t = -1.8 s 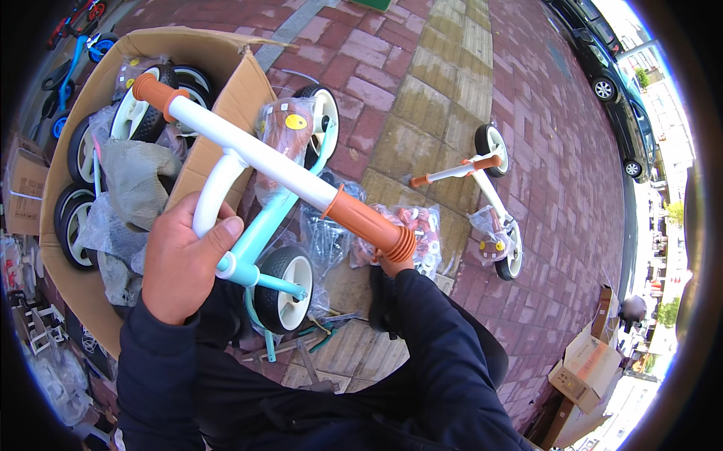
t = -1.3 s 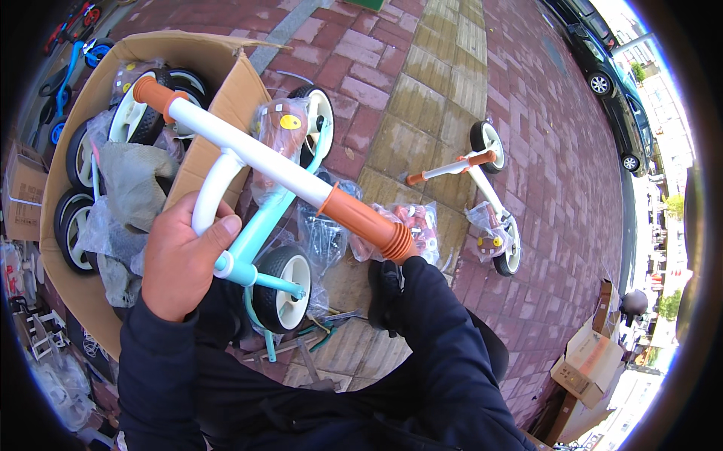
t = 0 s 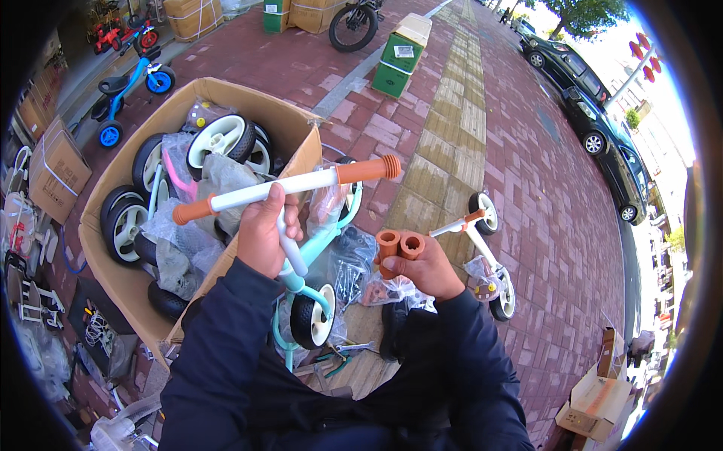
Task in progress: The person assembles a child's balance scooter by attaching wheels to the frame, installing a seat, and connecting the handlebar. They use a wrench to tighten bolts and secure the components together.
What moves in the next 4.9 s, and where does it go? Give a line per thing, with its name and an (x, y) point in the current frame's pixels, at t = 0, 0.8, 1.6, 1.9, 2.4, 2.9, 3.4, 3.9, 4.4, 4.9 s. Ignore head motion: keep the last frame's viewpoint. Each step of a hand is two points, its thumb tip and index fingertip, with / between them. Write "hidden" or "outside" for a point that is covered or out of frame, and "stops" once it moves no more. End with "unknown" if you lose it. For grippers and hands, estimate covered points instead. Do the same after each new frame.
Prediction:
white handlebar with orange grips: (277, 188) (322, 227) (197, 175) (206, 176) (226, 172) (281, 194) (256, 196) (252, 199) (268, 194) (297, 233)
orange stem clamp: hidden hidden hidden hidden hidden (416, 273) (346, 280) (343, 275) (360, 260) (365, 269)
pair of loose orange handle grips: (399, 248) (390, 292) stops
left hand: (268, 183)/(289, 199) (326, 220)/(333, 247) (183, 178)/(214, 190) (184, 181)/(207, 191) (210, 175)/(238, 189) (258, 183)/(297, 204) (230, 192)/(277, 208) (217, 196)/(274, 222) (225, 196)/(305, 197) (300, 270)/(333, 250)
right hand: (386, 262)/(380, 244) (406, 215)/(407, 198) (434, 327)/(438, 324) (419, 311)/(421, 314) (419, 306)/(420, 311) (418, 276)/(410, 272) (353, 283)/(336, 264) (364, 269)/(328, 263) (374, 254)/(349, 244) (377, 247)/(351, 273)

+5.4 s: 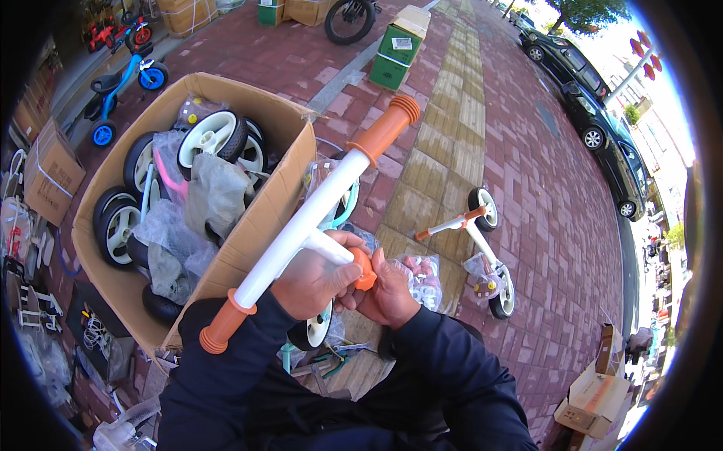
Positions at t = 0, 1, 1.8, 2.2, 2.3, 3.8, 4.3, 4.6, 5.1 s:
white handlebar with orange grips: (300, 228) (284, 219) (357, 238) (362, 257) (361, 258) (356, 261) (359, 264) stops
mint balance bike frame with wheels and seat: (331, 222) (303, 259) (341, 255) (346, 275) (346, 276) (345, 249) stops
orange stem clamp: (360, 269) (284, 254) (348, 278) (352, 282) (352, 283) (351, 285) (355, 281) (353, 283) (353, 287)
left hand: (358, 272)/(363, 254) (291, 246)/(293, 241) (352, 271)/(356, 258) (355, 273)/(348, 273) (354, 272)/(347, 273) (352, 274)/(355, 268) (352, 276)/(356, 271) (351, 276)/(353, 273) (359, 279)/(352, 271)
right hand: (379, 246)/(340, 262) (282, 235)/(295, 221) (355, 257)/(368, 244) (360, 270)/(371, 261) (359, 269)/(370, 260) (358, 279)/(340, 291) (351, 282)/(346, 296) (344, 288)/(350, 298) (354, 278)/(369, 270)

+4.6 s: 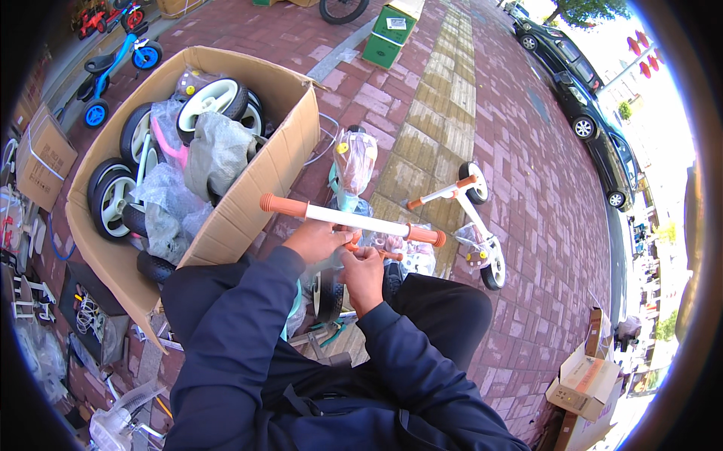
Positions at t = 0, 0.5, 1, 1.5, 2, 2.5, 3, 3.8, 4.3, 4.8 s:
white handlebar with orange grips: (356, 221) (354, 222) (365, 195) (361, 196) (363, 199) (352, 225) (363, 229) (369, 223) (371, 226) (368, 230)
left hand: (350, 234)/(352, 232) (358, 237)/(350, 230) (360, 234)/(357, 232) (353, 227)/(354, 222) (356, 228)/(357, 218) (341, 275)/(337, 264) (346, 274)/(342, 268) stops
right hand: (343, 245)/(349, 256) (354, 233)/(368, 225) (370, 210)/(380, 198) (338, 256)/(349, 231) (340, 236)/(348, 231) (335, 240)/(342, 228) (344, 243)/(350, 228) (363, 243)/(354, 253) (352, 250)/(368, 253) (349, 237)/(359, 232)

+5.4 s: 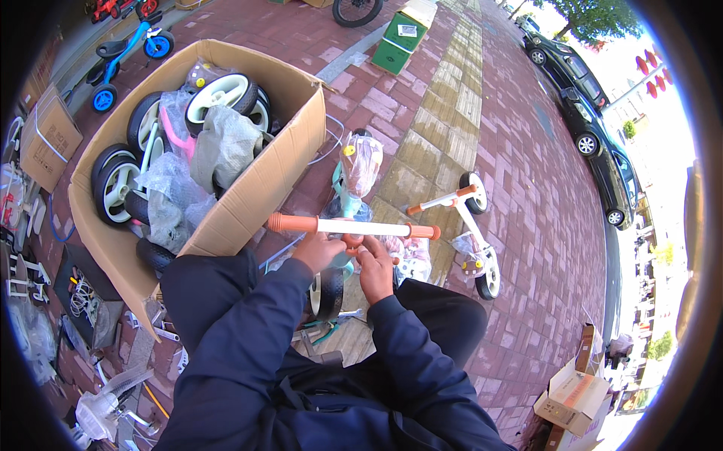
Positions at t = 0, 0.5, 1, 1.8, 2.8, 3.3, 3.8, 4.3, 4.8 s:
white handlebar with orange grips: (359, 228) (356, 213) (352, 211) (357, 212) (367, 223) stops
mint balance bike frame with wheels and seat: (348, 214) (350, 203) (348, 202) (349, 222) (363, 211) stops
orange stem clamp: (352, 240) (350, 238) (344, 245) (350, 248) (360, 254) stops
left hand: (340, 243)/(345, 228) (349, 238)/(349, 228) (348, 233)/(346, 229) (353, 235)/(352, 231) (363, 244)/(361, 239) stops
right hand: (357, 245)/(358, 232) (370, 217)/(362, 213) (343, 271)/(349, 262) (344, 273)/(345, 264) (352, 261)/(359, 263) (368, 260)/(347, 263) stops

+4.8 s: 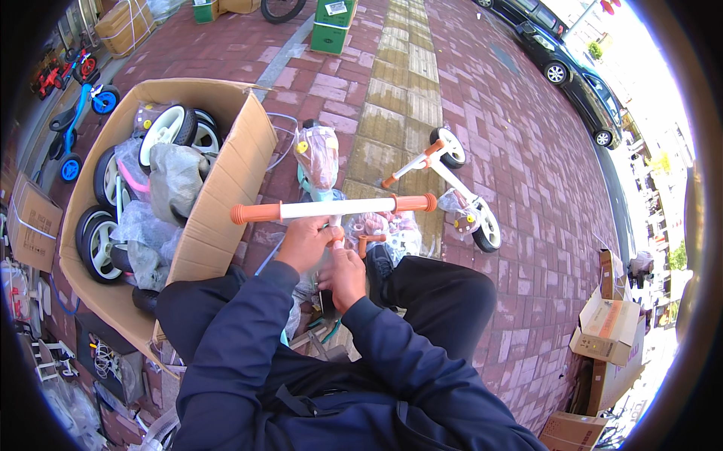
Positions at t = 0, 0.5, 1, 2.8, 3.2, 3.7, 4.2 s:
left hand: (336, 231)/(334, 225) (337, 232)/(336, 224) (336, 233)/(335, 227) (334, 227)/(335, 226) (333, 228)/(328, 229) (319, 243)/(348, 248) (334, 240)/(339, 255)
right hand: (346, 242)/(327, 253) (342, 240)/(327, 255) (343, 241)/(325, 252) (335, 237)/(329, 259) (341, 231)/(355, 231) (336, 224)/(353, 212) (334, 227)/(351, 214)

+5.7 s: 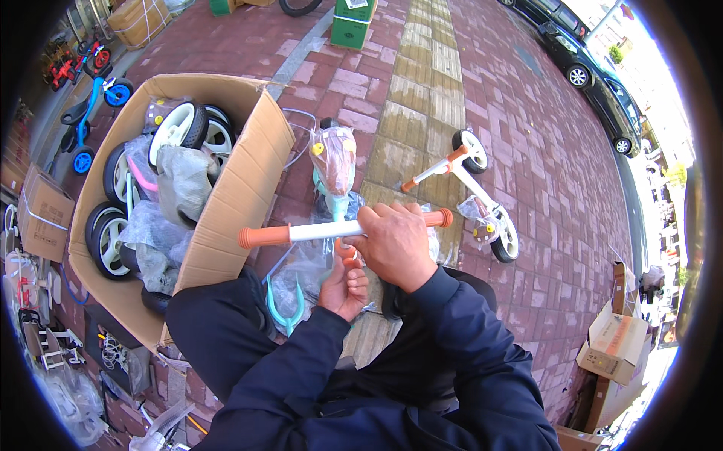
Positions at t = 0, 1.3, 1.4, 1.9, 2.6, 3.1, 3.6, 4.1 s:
white handlebar with orange grips: (345, 229) (356, 224) (358, 221) (356, 230) (360, 227) (507, 175) (641, 190) (612, 181)
mint balance bike frame with wheels and seat: (339, 212) (340, 211) (341, 208) (342, 214) (345, 212) (409, 211) (547, 218) (559, 203)
orange stem clamp: (349, 253) (353, 246) (353, 251) (352, 254) (355, 248) (454, 229) (591, 212) (584, 171)
left hand: (333, 255)/(354, 261) (350, 264)/(336, 271) (345, 277)/(326, 267) (357, 276)/(351, 267) (361, 263)/(347, 238) (295, 217)/(286, 189) (276, 206)/(275, 189) (267, 220)/(266, 206)
right hand: (351, 237)/(371, 229) (357, 235)/(381, 227) (356, 235)/(383, 226) (351, 243)/(384, 233) (358, 239)/(386, 230) (496, 202)/(511, 197) (628, 192)/(633, 210) (600, 175)/(605, 191)

